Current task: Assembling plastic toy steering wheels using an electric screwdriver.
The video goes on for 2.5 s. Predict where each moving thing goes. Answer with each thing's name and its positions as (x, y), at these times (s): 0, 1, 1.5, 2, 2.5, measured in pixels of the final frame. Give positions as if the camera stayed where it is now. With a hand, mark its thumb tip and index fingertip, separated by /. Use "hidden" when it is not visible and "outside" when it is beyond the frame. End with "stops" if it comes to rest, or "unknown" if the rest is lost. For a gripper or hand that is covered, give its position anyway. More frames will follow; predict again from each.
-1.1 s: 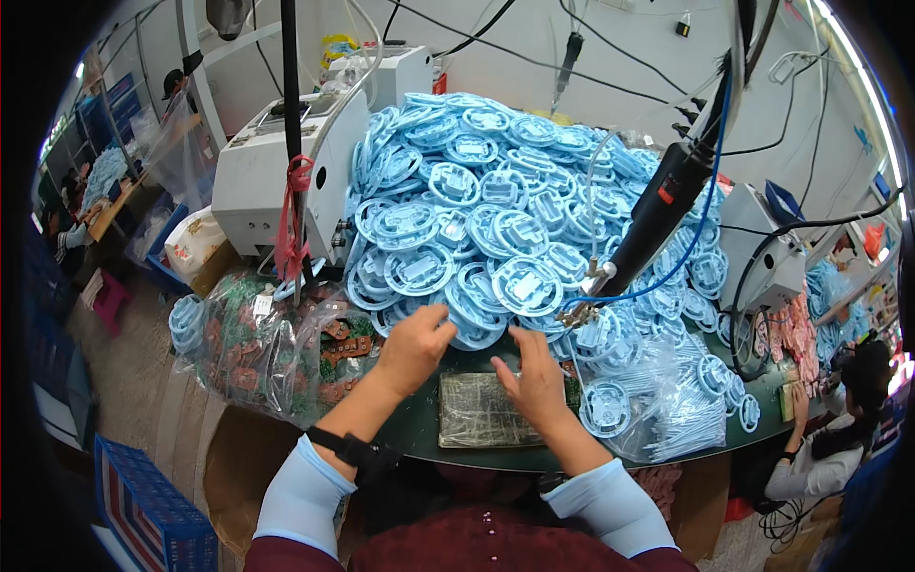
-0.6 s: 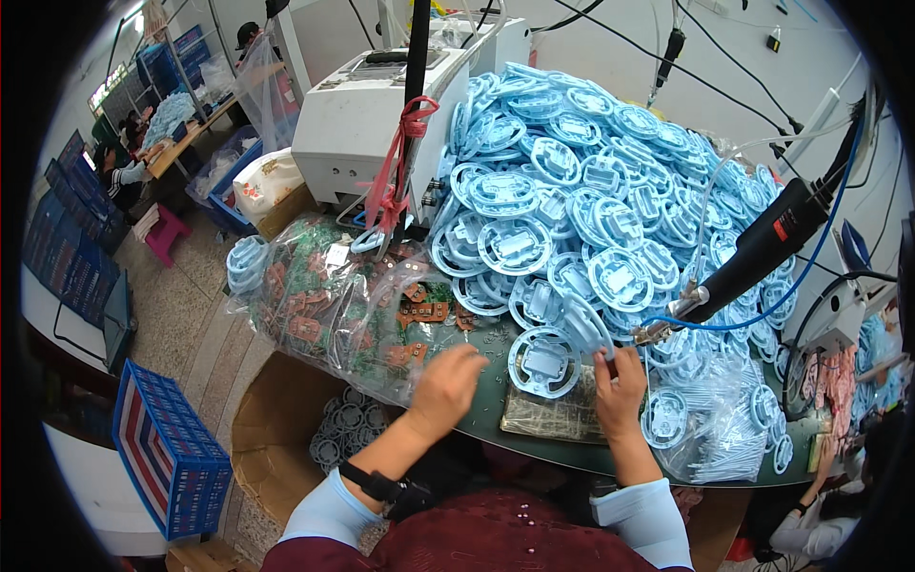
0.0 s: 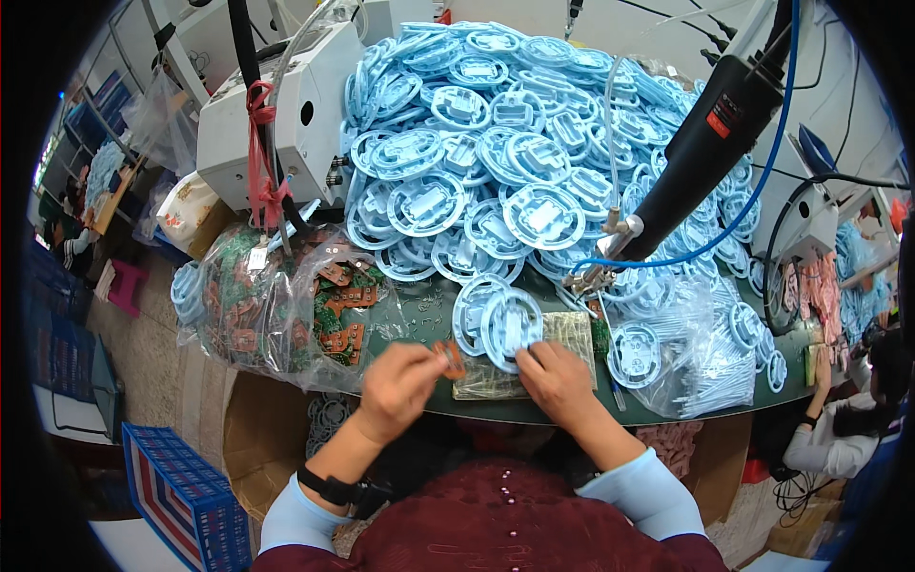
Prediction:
light blue plastic wheel: (512, 329) (538, 341) (529, 350) (517, 357) (517, 354)
small brown circuit board: (450, 359) (486, 377) (481, 376) (470, 368) (462, 382)
left hand: (432, 369)/(443, 356) (483, 380)/(487, 368) (468, 384)/(469, 374) (473, 384)/(470, 377) (454, 394)/(468, 376)
right hand: (525, 373)/(523, 359) (573, 368)/(564, 348) (566, 375)/(552, 357) (553, 383)/(541, 366) (554, 380)/(542, 363)

